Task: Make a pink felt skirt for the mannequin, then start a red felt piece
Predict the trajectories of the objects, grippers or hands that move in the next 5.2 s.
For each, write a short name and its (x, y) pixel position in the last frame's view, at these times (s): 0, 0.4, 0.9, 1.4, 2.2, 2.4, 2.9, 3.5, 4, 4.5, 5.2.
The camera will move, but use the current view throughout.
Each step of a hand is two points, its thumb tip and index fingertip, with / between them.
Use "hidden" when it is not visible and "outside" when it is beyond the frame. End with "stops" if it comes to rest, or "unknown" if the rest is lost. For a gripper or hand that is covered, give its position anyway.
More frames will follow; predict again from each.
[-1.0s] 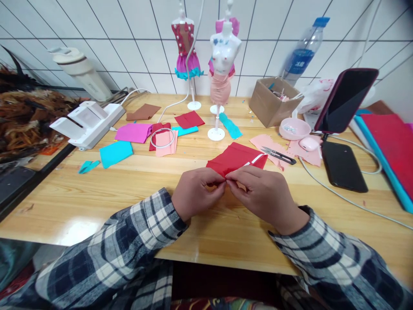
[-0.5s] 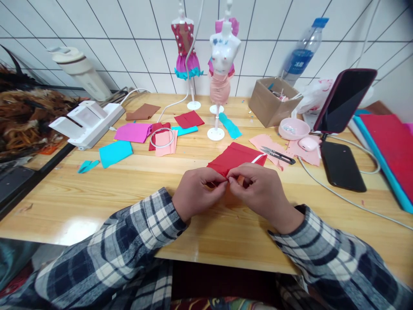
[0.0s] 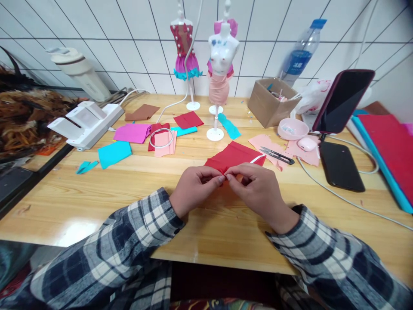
red felt piece: (235, 158) (234, 159) (233, 158) (235, 158) (234, 158) (235, 158) (234, 158) (206, 140) (194, 134) (189, 138) (175, 136)
white tape backing strip: hidden hidden hidden hidden hidden hidden (226, 177) (237, 161) (276, 107) (279, 89) hidden
white tape backing strip: hidden hidden hidden hidden hidden hidden hidden (222, 156) (198, 159) (193, 162) (189, 165)
left hand: (226, 179)/(226, 184) (225, 178)/(224, 183) (222, 178)/(221, 182) (222, 180)/(223, 184) (222, 177)/(221, 182) (222, 178)/(221, 182) (223, 180)/(222, 185) (166, 145)/(167, 148) (137, 140)/(138, 145) (136, 141)/(141, 144) (124, 144)/(132, 153)
right hand: (229, 177)/(225, 178) (228, 177)/(224, 178) (227, 179)/(223, 177) (229, 179)/(227, 180) (226, 178)/(221, 176) (225, 180)/(222, 177) (228, 178)/(229, 180) (242, 163)/(243, 165) (292, 101)/(290, 109) (278, 96)/(280, 87) (218, 158)/(200, 158)

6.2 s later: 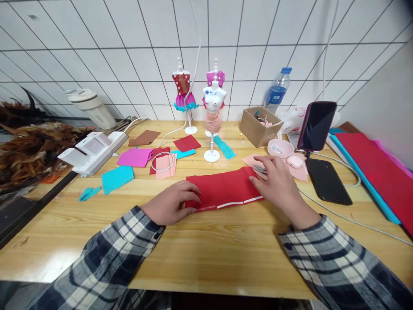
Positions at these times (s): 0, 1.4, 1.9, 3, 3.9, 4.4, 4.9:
red felt piece: (223, 189) (221, 186) (218, 186) (224, 187) (222, 178) (214, 179) (221, 186)
white tape backing strip: (230, 204) hidden hidden hidden (214, 185) (213, 185) (215, 188)
left hand: (197, 210)/(205, 207) (192, 200)/(190, 202) (192, 201)/(186, 200) (212, 240)/(212, 200) (211, 190)/(210, 186) (227, 195)/(226, 198) (221, 200)/(222, 205)
right hand: (248, 181)/(249, 163) (222, 199)/(219, 197) (219, 199)/(222, 198) (239, 201)/(235, 198) (238, 191)/(236, 191) (230, 194)/(230, 196) (228, 198)/(224, 196)

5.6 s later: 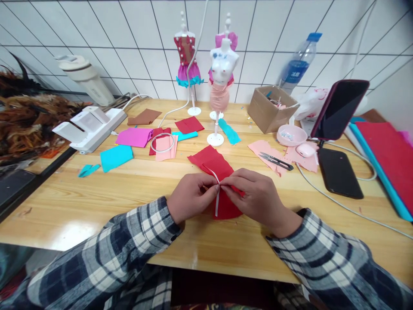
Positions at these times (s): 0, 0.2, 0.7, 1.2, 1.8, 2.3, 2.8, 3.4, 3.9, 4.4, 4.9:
left hand: (219, 187)/(218, 195) (219, 189)/(218, 197) (218, 187)/(214, 197) (215, 187)/(208, 198) (219, 186)/(215, 196) (216, 186)/(211, 198) (218, 188)/(220, 195) (218, 191)/(222, 195) (219, 194)/(224, 197) (221, 194)/(225, 198) (220, 190)/(214, 201)

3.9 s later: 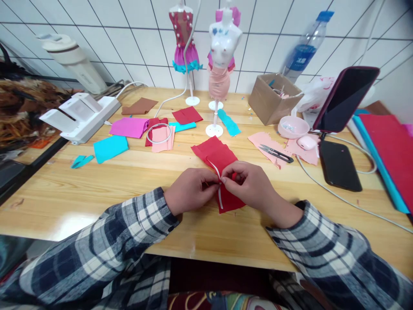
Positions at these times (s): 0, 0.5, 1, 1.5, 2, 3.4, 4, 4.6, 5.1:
red felt piece: (222, 167) (224, 169) (223, 169) (223, 168) (223, 168) (224, 169) (225, 169) (231, 191) (230, 193)
white tape backing strip: (216, 169) (216, 168) (215, 170) (214, 168) (215, 168) (215, 169) (216, 173) (217, 158) (223, 116)
left hand: (217, 186)/(222, 190) (218, 186)/(222, 190) (218, 182)/(212, 193) (216, 181)/(209, 191) (217, 182)/(216, 192) (217, 181)/(211, 193) (218, 186)/(212, 196) (222, 194)/(214, 205) (220, 194)/(208, 205)
right hand: (225, 180)/(224, 182) (224, 178)/(222, 180) (221, 179)/(217, 181) (221, 180)/(218, 180) (221, 181)/(221, 181) (221, 180)/(218, 181) (225, 181)/(224, 182) (220, 152)/(219, 153) (230, 117)/(228, 117)

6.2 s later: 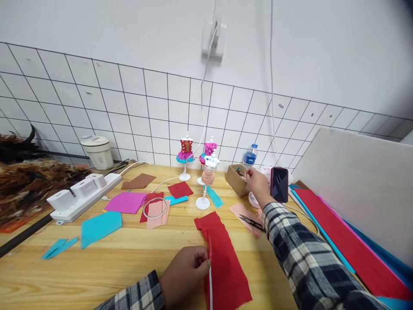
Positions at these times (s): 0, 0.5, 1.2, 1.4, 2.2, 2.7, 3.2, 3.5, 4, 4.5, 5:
red felt piece: (224, 257) (216, 254) (226, 251) (223, 247) (219, 236) (217, 237) (215, 235) (215, 236) (216, 237) (210, 235) (210, 234)
left hand: (208, 263)/(202, 269) (206, 256)/(201, 264) (200, 260)/(208, 242) (196, 256)/(201, 238) (199, 243)/(193, 238) (199, 244)/(192, 237) (199, 244)/(192, 237) (199, 243)/(192, 238) (203, 245)/(199, 231) (226, 296)/(222, 253) (225, 290)/(224, 253)
right hand: (249, 176)/(246, 174) (224, 255)/(220, 241) (253, 270)/(239, 259) (241, 290)/(234, 264) (237, 261)/(236, 259) (236, 252)/(239, 260) (228, 252)/(235, 259) (229, 251)/(237, 260) (227, 251)/(237, 260) (228, 252)/(236, 255) (235, 252)/(236, 246)

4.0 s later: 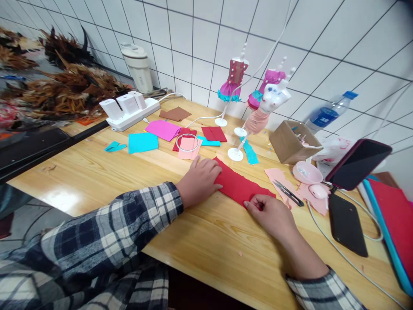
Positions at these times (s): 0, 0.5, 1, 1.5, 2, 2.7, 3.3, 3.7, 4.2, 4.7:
red felt piece: (239, 187) (234, 183) (234, 182) (233, 180) (237, 180) (238, 175) (229, 166) (239, 175) (244, 178) (244, 178)
left hand: (224, 188)/(223, 176) (237, 234)/(242, 202) (238, 231)/(245, 203) (241, 233)/(247, 201) (241, 231)/(248, 202) (240, 202)/(225, 207) (239, 221)/(228, 206) (230, 205)/(224, 205) (239, 215)/(234, 206) (237, 207)/(234, 206)
right hand: (247, 203)/(255, 213) (247, 204)/(255, 209) (255, 206)/(257, 202) (258, 209)/(260, 203) (266, 216)/(267, 214) (259, 198)/(260, 199) (240, 194)/(234, 193) (246, 202)/(236, 196) (242, 203)/(243, 207) (242, 203)/(239, 202)

